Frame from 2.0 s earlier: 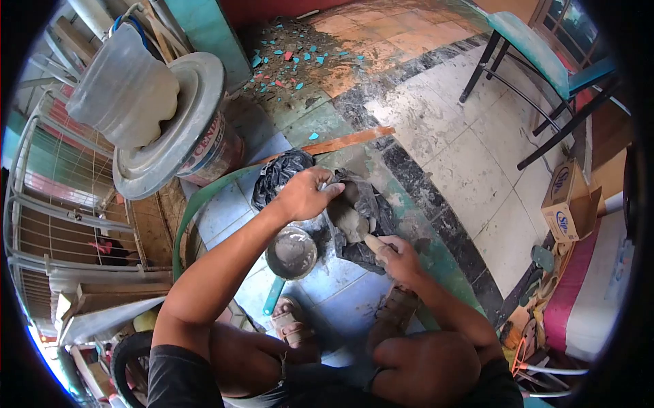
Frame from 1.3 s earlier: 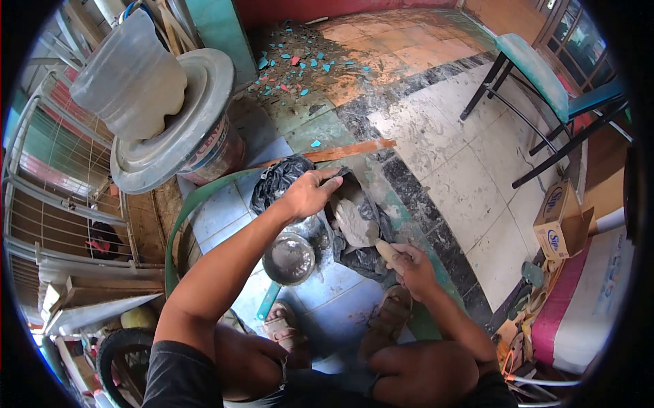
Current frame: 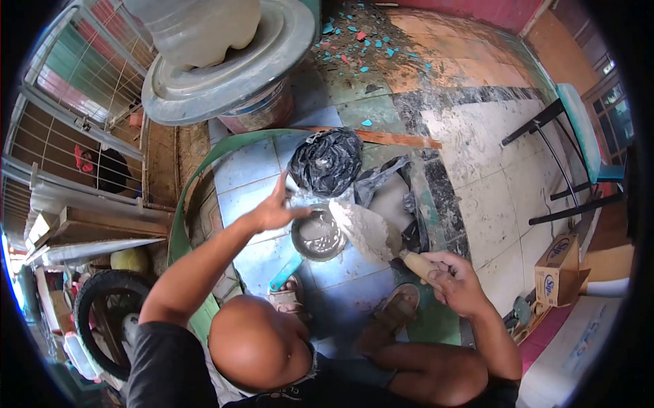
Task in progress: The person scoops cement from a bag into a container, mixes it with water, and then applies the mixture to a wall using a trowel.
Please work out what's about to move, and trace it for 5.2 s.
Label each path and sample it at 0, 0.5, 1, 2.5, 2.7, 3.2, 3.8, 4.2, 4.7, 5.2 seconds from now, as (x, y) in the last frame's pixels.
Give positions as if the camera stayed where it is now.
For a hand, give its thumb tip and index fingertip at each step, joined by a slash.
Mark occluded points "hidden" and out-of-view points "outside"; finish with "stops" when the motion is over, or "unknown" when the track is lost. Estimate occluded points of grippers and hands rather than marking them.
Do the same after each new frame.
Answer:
wooden-handled trowel: (382, 243) (332, 232) (344, 229) (394, 240) (401, 235) (413, 236) (425, 243) (384, 243) (309, 221) (317, 218)
open black plastic bag of cement: (390, 206) (390, 206) (390, 206) (412, 220) (411, 219) (405, 222) (402, 223) (389, 201) stops
left hand: (311, 211)/(285, 168) (304, 280)/(303, 256) (300, 281)/(301, 259) (423, 188)/(405, 184) (418, 182)/(399, 182) (413, 176)/(396, 180) (409, 172)/(395, 175) (318, 199)/(309, 190) (295, 271)/(283, 269) (270, 248)/(259, 241)
right hand: (432, 275)/(423, 260) (358, 253)/(357, 236) (383, 266)/(379, 239) (399, 257)/(403, 246) (412, 257)/(412, 248) (430, 262)/(430, 251) (457, 278)/(453, 267) (434, 267)/(428, 253) (328, 236)/(327, 223) (343, 229)/(331, 223)

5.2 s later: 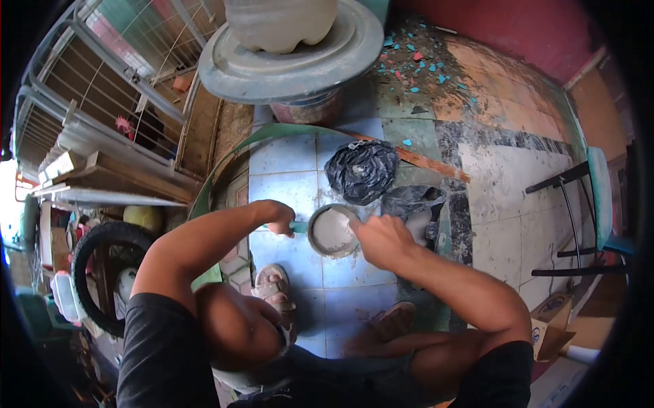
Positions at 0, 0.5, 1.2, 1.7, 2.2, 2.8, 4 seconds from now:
wooden-handled trowel: (349, 221) (340, 231) (344, 230) (348, 239) (342, 239) (336, 240) (338, 233)
teal plastic dipper with handle: (333, 231) (332, 238) (345, 225) stops
left hand: (293, 238)/(283, 230) (311, 265)/(300, 257) (324, 247)/(311, 247) (324, 248)/(313, 250) (328, 239)/(313, 236) (308, 236)/(323, 233) (316, 242)/(319, 240)
right hand: (371, 237)/(361, 229) (355, 253)/(352, 249) (364, 250)/(364, 245) (354, 254)/(361, 255) (346, 256)/(345, 245) (349, 260)/(349, 251) (350, 248)/(351, 241)

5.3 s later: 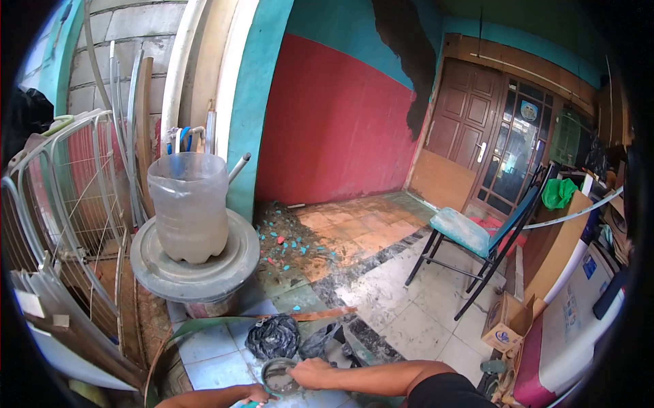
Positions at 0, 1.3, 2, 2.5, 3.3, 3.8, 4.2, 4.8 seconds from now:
left hand: (279, 401)/(265, 405) (280, 396)/(265, 401) (282, 396)/(268, 400) (283, 396)/(267, 401) (280, 398)/(268, 402) (281, 398)/(268, 404) (279, 400)/(268, 405) (282, 397)/(279, 402)
right hand: (301, 377)/(297, 375) (308, 369)/(304, 369) (305, 379)/(302, 379) (307, 381)/(302, 380) (306, 379)/(300, 378) (306, 371)/(303, 370) (302, 364)/(300, 361) (275, 359)/(281, 367)

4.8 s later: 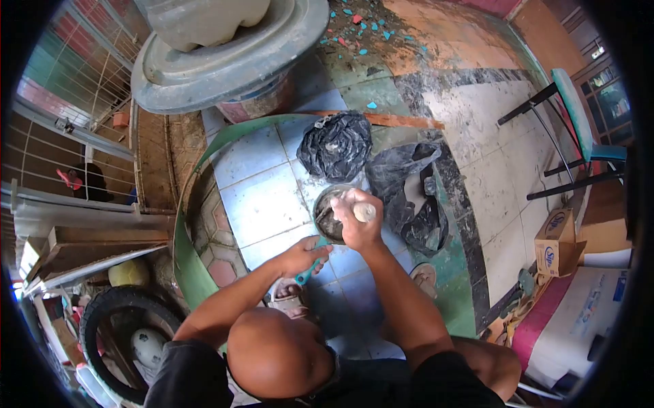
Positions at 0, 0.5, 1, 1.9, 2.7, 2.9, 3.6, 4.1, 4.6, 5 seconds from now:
wooden-handled trowel: (347, 211) (349, 197) (360, 220) (353, 227) (354, 219) (348, 216) (356, 220) (355, 237) (352, 207) (355, 217)
teal plastic dipper with handle: (335, 216) (339, 223) (344, 222) (343, 223) (344, 225) (343, 224) (344, 227) (342, 223) stops
left hand: (332, 247)/(327, 254) (339, 253)/(331, 259) stops
right hand: (335, 197)/(342, 210) (336, 184)/(344, 194) (388, 234)/(380, 223) (371, 249)/(371, 242) (384, 245)/(369, 229) (367, 238)/(360, 227) (388, 240)/(374, 227) (383, 265)/(369, 247) (375, 229)/(366, 217) (382, 239)/(371, 223)

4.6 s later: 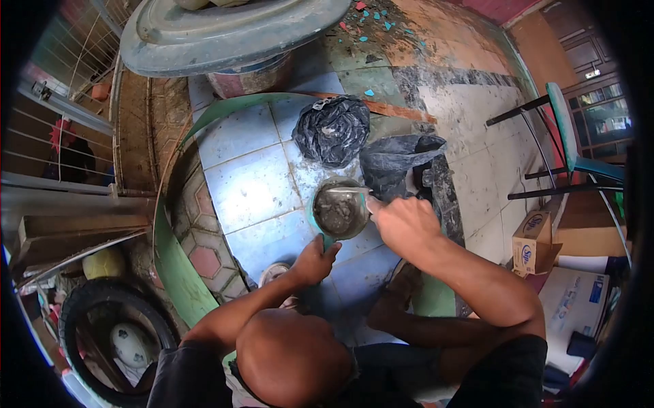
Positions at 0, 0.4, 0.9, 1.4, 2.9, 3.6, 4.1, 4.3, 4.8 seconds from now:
wooden-handled trowel: (360, 195) (362, 205) (351, 202) (347, 218) (362, 203) (318, 199) (322, 173) (314, 197) (309, 179)
teal plastic dipper with handle: (339, 211) (339, 208) (338, 211) (336, 212) (337, 219) (299, 190) stops
left hand: (339, 245)/(328, 248) (339, 245)/(327, 243) (338, 245)/(325, 240) (337, 247)/(321, 245) (335, 253)/(319, 250) (309, 228)/(290, 221) stops
right hand: (384, 219)/(373, 205) (391, 229)/(378, 212) (375, 223)/(366, 206) (370, 240)/(363, 229) (396, 228)/(387, 219) (345, 221)/(338, 209) (339, 202)/(336, 187) (334, 223)/(329, 207) (344, 203)/(334, 190)

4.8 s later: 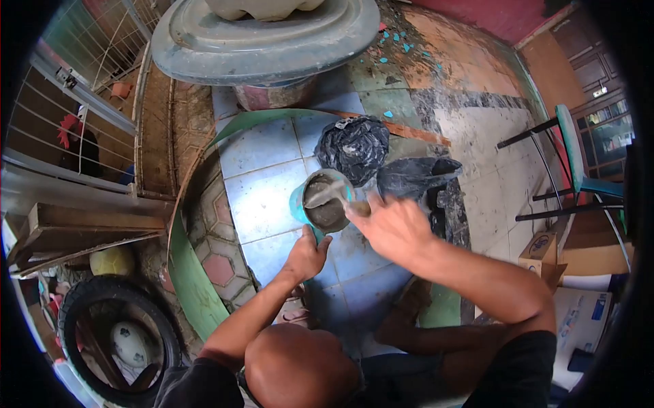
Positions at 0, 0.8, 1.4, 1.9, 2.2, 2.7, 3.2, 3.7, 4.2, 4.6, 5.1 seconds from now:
wooden-handled trowel: (335, 196) (360, 209) (348, 242) (341, 231) (348, 229) (345, 218) (351, 211) (350, 223) (353, 220) (353, 216) (353, 209)
teal plastic dipper with handle: (323, 203) (332, 215) (326, 219) (326, 221) (322, 217) (326, 215) (329, 218) (330, 214) stops
left hand: (329, 239)/(309, 233) (330, 247)/(313, 236) (320, 256)/(301, 239) (324, 258)/(307, 246) (321, 254)/(309, 253) (324, 251)/(307, 245) (328, 252)/(313, 260) (335, 248)/(321, 254) (332, 249)/(318, 255) (331, 255)/(318, 257) (335, 253)/(324, 257)
right hand: (368, 220)/(358, 207) (373, 208)/(373, 213) (368, 242)/(357, 245) (363, 224)/(355, 231) (373, 250)/(364, 241) (367, 238)/(365, 228) (377, 227)/(377, 221) (362, 240)/(367, 235) (388, 237)/(382, 229) (380, 227)/(374, 219) (374, 231)/(375, 227)

